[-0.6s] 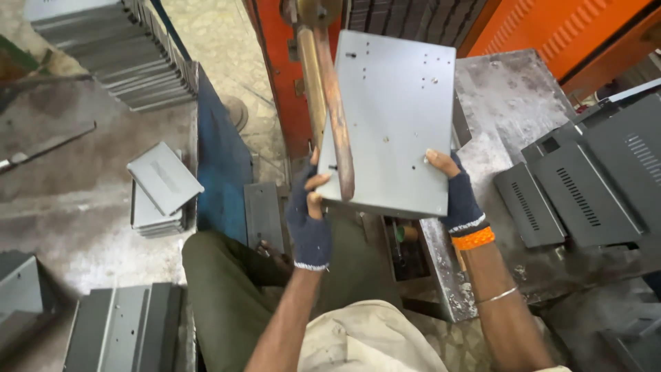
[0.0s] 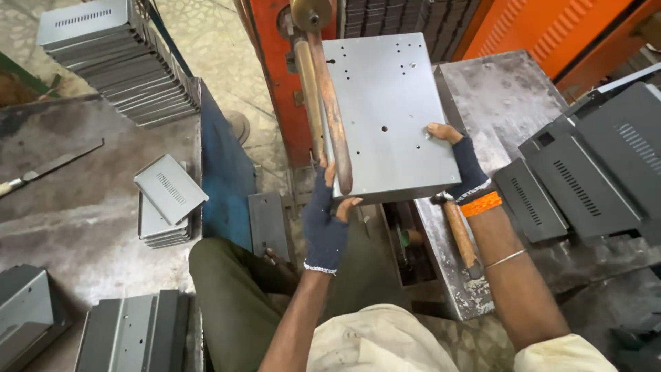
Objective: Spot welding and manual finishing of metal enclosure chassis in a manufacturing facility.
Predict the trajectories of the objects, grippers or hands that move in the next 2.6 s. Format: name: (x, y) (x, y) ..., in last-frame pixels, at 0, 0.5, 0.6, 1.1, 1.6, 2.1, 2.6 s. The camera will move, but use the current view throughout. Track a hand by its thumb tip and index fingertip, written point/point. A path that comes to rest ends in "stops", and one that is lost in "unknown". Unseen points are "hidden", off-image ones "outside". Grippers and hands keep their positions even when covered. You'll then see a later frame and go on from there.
grey sheet-metal enclosure chassis: (386, 119) (380, 119) (366, 120) (349, 122) (327, 128) (348, 124) (364, 178)
left hand: (360, 194)/(336, 161) (349, 196)/(313, 160) (341, 198)/(309, 163) (308, 202)/(287, 175) (281, 200)/(267, 177) (300, 191)/(282, 168) (339, 183)/(302, 170)
right hand: (437, 129)/(430, 125) (432, 138)/(421, 133) (421, 138)/(410, 134) (404, 146)/(386, 143) (380, 141)/(373, 127) (404, 155)/(389, 147) (397, 175)/(412, 152)

